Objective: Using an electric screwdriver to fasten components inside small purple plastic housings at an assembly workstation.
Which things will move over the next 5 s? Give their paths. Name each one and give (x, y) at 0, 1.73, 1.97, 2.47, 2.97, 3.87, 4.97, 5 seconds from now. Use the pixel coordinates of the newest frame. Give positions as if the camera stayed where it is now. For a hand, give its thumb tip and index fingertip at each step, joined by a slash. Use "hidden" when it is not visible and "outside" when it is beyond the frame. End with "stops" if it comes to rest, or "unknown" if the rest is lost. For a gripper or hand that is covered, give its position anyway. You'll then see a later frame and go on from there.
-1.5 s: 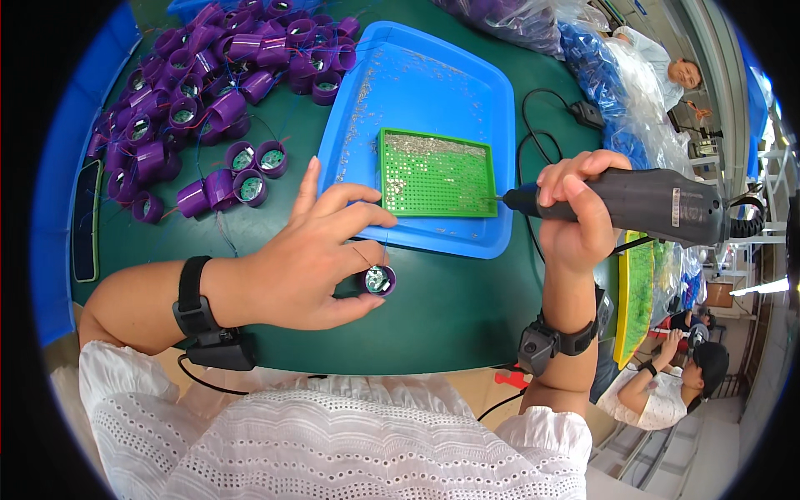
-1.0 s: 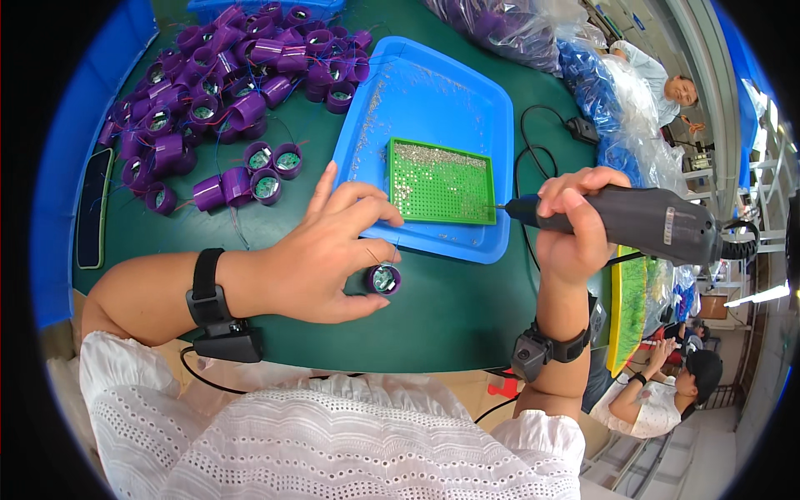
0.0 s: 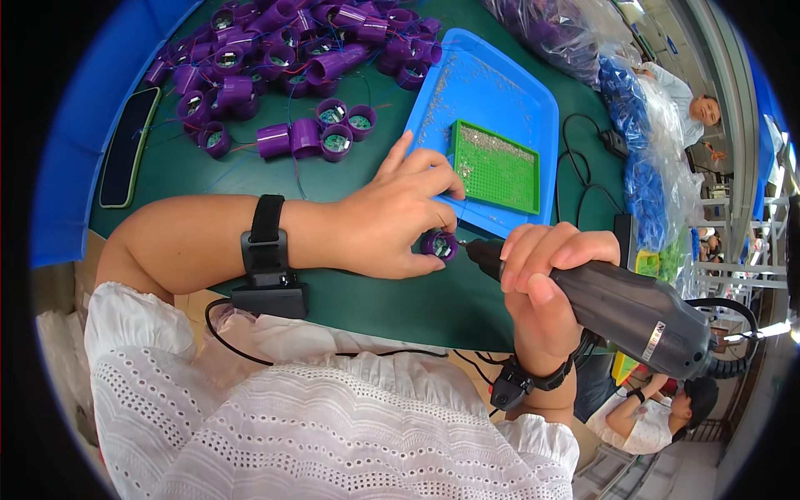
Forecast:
dark gray electric screwdriver: (600, 300) (641, 240) (680, 247) (645, 213) (640, 211) (648, 275) (592, 299) (592, 299)
right hand: (534, 283)/(570, 255) (578, 230)/(587, 168) (668, 230)/(681, 195) (606, 191)/(625, 177) (596, 190)/(617, 175) (632, 269)/(654, 238) (502, 286)/(541, 263) (500, 286)/(540, 263)

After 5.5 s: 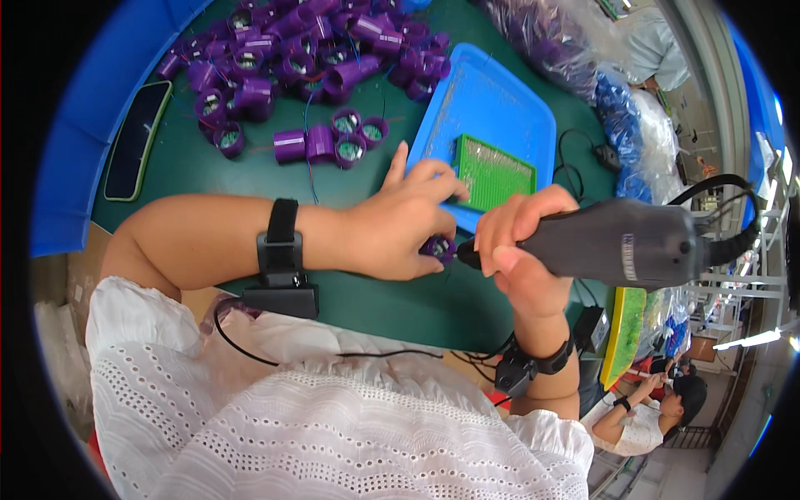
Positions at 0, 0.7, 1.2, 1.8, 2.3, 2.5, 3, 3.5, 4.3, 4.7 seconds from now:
dark gray electric screwdriver: (588, 244) (655, 306) (533, 231) (527, 229) stops
purple plastic housing: (438, 249) (442, 205) hidden hidden hidden hidden hidden hidden hidden hidden
purple plastic housing: hidden hidden hidden hidden (214, 109) (215, 104) (270, 193) (274, 204) stops
purple plastic housing: (290, 146) (290, 146) (290, 146) (290, 146) (290, 146) (290, 146) (290, 146) (290, 146) (297, 129) (289, 139)
left hand: (427, 265)/(442, 239) (431, 234)/(441, 207) unknown
right hand: (496, 255)/(525, 230) (658, 299)/(668, 272) (542, 223)/(542, 205) (538, 219)/(536, 204) (534, 223)/(533, 205) stops

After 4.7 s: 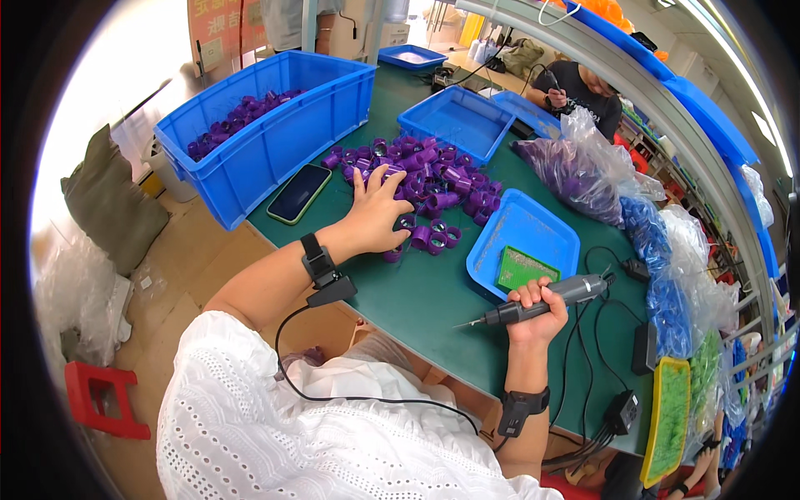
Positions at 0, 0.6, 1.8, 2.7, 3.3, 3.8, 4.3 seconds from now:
left hand: (404, 233)/(405, 213) (417, 233)/(428, 220) (437, 254)/(447, 242) (388, 245)/(375, 207) (273, 154)/(228, 135) (283, 176)/(246, 148) (255, 157)/(233, 134)

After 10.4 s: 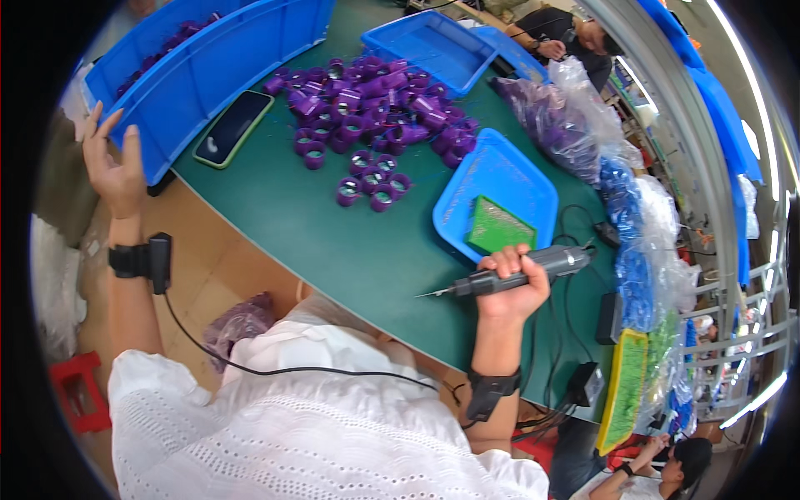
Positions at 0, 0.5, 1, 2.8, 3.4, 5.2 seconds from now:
dark gray electric screwdriver: (520, 270) (525, 272) (616, 265) (604, 252) (596, 283) (567, 249)
purple plastic housing: (348, 191) (345, 188) (439, 292) (455, 287) stops
left hand: (126, 124)/(119, 108) (348, 206)/(338, 179) (431, 301)/(443, 281) (446, 295)/(455, 276) stops
right hand: (527, 262)/(526, 252) (531, 262)/(530, 251) (608, 251)/(611, 242) (568, 239)/(584, 230) (591, 280)/(606, 268) (502, 254)/(522, 238)

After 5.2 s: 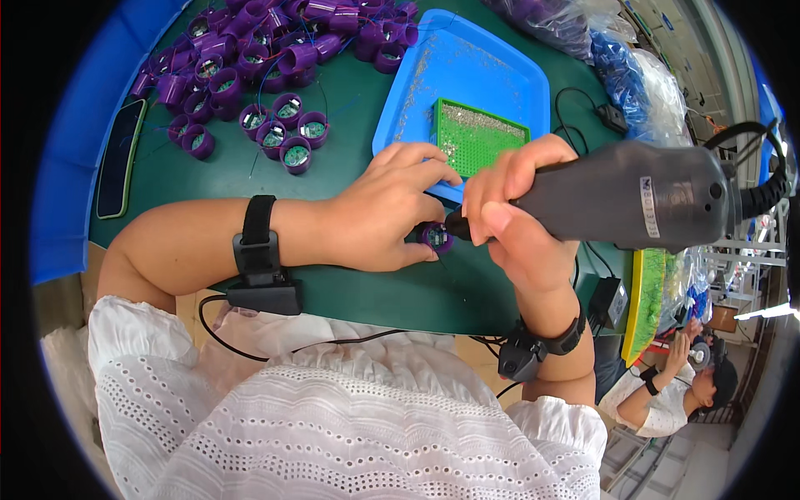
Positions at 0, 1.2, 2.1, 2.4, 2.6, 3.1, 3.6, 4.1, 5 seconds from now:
dark gray electric screwdriver: (594, 197) (641, 190) (639, 185) (637, 182) (638, 182) (653, 199) (639, 189) stops
right hand: (486, 211)/(516, 180) (599, 166)/(621, 153) (592, 162)/(612, 149) (594, 161)/(612, 145) (594, 160)/(613, 146) (620, 174)/(638, 159) (598, 166)/(619, 153) (595, 161)/(615, 150) (601, 156)/(621, 147)

